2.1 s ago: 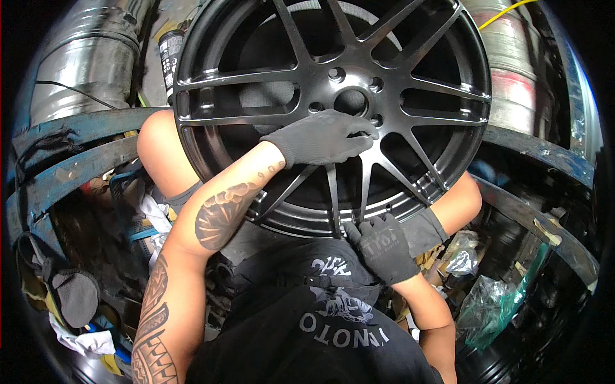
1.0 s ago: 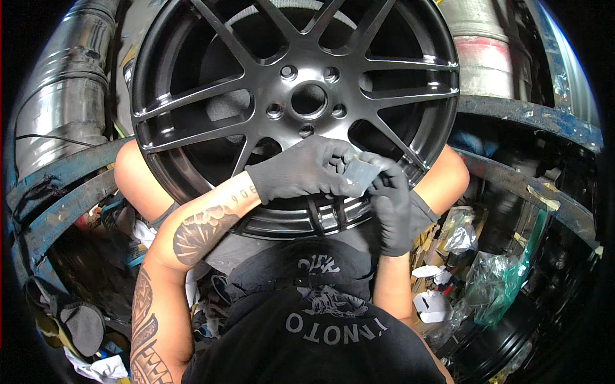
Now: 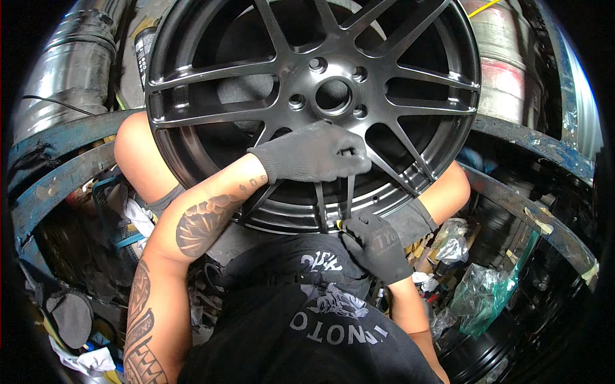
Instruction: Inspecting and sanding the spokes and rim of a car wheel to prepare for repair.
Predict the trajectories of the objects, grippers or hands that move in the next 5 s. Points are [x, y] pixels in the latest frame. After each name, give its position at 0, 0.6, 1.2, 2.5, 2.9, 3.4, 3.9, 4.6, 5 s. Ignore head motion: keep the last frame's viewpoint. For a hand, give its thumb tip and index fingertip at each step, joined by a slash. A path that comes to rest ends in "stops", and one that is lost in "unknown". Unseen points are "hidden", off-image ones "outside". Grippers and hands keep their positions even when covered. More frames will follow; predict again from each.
black multi-spoke alloy wheel: [332, 96] [333, 95] [332, 96] [313, 90] [316, 92] [324, 94] [320, 94] [322, 96] [325, 95]
small grey and yellow sandpaper piece: [341, 226] [336, 226] [331, 224] [455, 159] [451, 158] [381, 210] [333, 219] stops
left hand: [367, 167]/[352, 165] [368, 181]/[358, 178] [367, 173]/[358, 170] [329, 242]/[318, 214] [328, 247]/[317, 220] [255, 210]/[263, 182] [193, 219]/[187, 195] stops
right hand: [345, 239]/[346, 227] [345, 230]/[339, 222] [346, 231]/[338, 225] [447, 159]/[454, 148] [441, 154]/[451, 149] [375, 217]/[382, 207] [335, 239]/[331, 225] [335, 241]/[329, 223] [336, 236]/[329, 221]

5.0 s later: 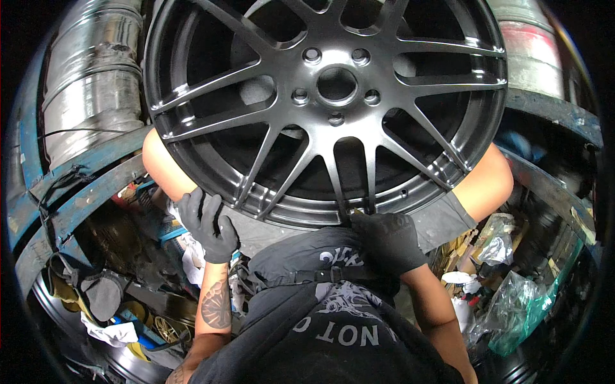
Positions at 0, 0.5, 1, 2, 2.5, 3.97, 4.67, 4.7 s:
small grey and yellow sandpaper piece: [356, 212] [360, 213] [402, 197] [474, 147] [492, 160] [487, 141] stops
left hand: [222, 215]/[214, 197] [222, 214]/[217, 195] [234, 227]/[238, 213] [266, 246]/[264, 230] [435, 215]/[438, 162] [493, 107]/[464, 73] [499, 118]/[462, 58] [500, 118]/[464, 57]
right hand: [363, 233]/[356, 216] [363, 239]/[360, 224] [387, 230]/[384, 214] [466, 158]/[470, 145] [497, 165]/[485, 156] [487, 148]/[477, 147] [488, 148]/[482, 132] [488, 148]/[482, 132]

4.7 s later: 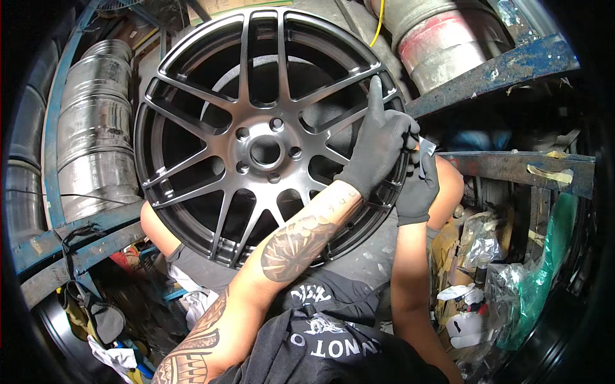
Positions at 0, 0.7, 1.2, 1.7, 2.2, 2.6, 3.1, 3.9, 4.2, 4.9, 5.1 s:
small grey and yellow sandpaper piece: [427, 149] [425, 148] [419, 144] [420, 144] [435, 151] [334, 194] [309, 179] [303, 160] [304, 187] [297, 187] [291, 189]
left hand: [407, 122]/[368, 84] [376, 189]/[385, 168] [371, 227]/[366, 185] [387, 224]/[380, 183] [385, 221]/[385, 182] [294, 182]/[307, 179] [290, 163]/[301, 169] [294, 171]/[297, 147] [296, 178]/[296, 161] [288, 172]/[291, 168] [283, 172]/[284, 167]
right hand: [427, 155]/[418, 143] [422, 155]/[416, 155] [415, 153]/[410, 136] [415, 152]/[410, 136] [423, 159]/[427, 145] [335, 207]/[335, 195] [304, 184]/[316, 165] [300, 182]/[310, 161] [309, 174]/[310, 165] [303, 173]/[305, 164] [295, 172]/[299, 166]

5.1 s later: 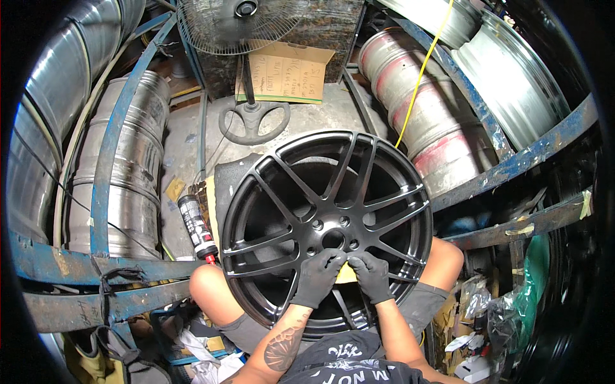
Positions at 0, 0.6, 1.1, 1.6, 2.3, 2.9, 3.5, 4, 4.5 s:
small grey and yellow sandpaper piece: [346, 273] [355, 283] [354, 277] [351, 279] [349, 266] [345, 262] [340, 258] stops
left hand: [343, 259]/[342, 255] [356, 272]/[354, 264] [346, 274]/[347, 268] [347, 273]/[346, 267] [344, 266]/[340, 253] [341, 258]/[338, 252] [341, 260]/[335, 242] [339, 259]/[336, 245] [337, 260]/[338, 246]
right hand: [350, 259]/[349, 255] [361, 268]/[360, 265] [359, 269]/[356, 265] [353, 266]/[355, 263] [353, 259]/[352, 259] [349, 263]/[350, 258] [348, 261]/[348, 255] [343, 265]/[346, 259] [341, 265]/[347, 258]

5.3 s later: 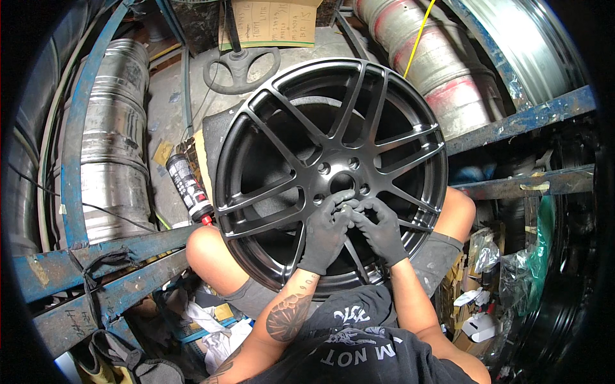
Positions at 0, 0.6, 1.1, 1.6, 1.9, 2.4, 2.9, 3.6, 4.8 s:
small grey and yellow sandpaper piece: [350, 208] [381, 221] [386, 224] [361, 240] [319, 250] [323, 261] [386, 242] [370, 276] [361, 285]
left hand: [351, 208]/[351, 195] [302, 238]/[305, 230] [257, 244]/[254, 226] [271, 150]/[271, 157] [306, 112]/[293, 117] [321, 148]/[276, 114] [362, 204]/[362, 178] [360, 275]/[357, 272] [342, 261]/[349, 251]
right hand: [352, 215]/[356, 210] [385, 226]/[387, 224] [390, 229]/[391, 225] [364, 247]/[365, 244] [321, 258]/[322, 255] [329, 266]/[329, 264] [387, 250]/[389, 246] [371, 283]/[372, 281] [366, 291]/[370, 283]

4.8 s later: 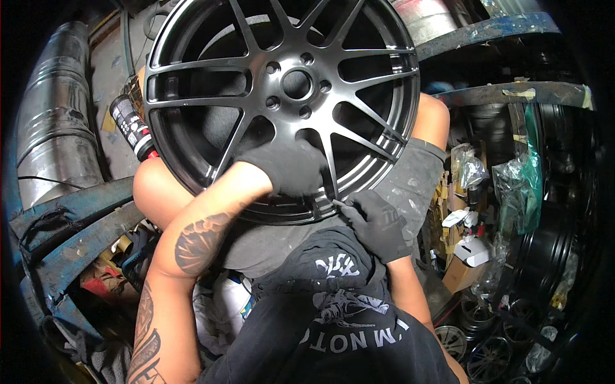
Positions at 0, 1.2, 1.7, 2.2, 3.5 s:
left hand: [312, 175]/[318, 165] [318, 145]/[312, 140] [315, 145]/[316, 134] [319, 160]/[322, 152] [325, 164]/[326, 156]

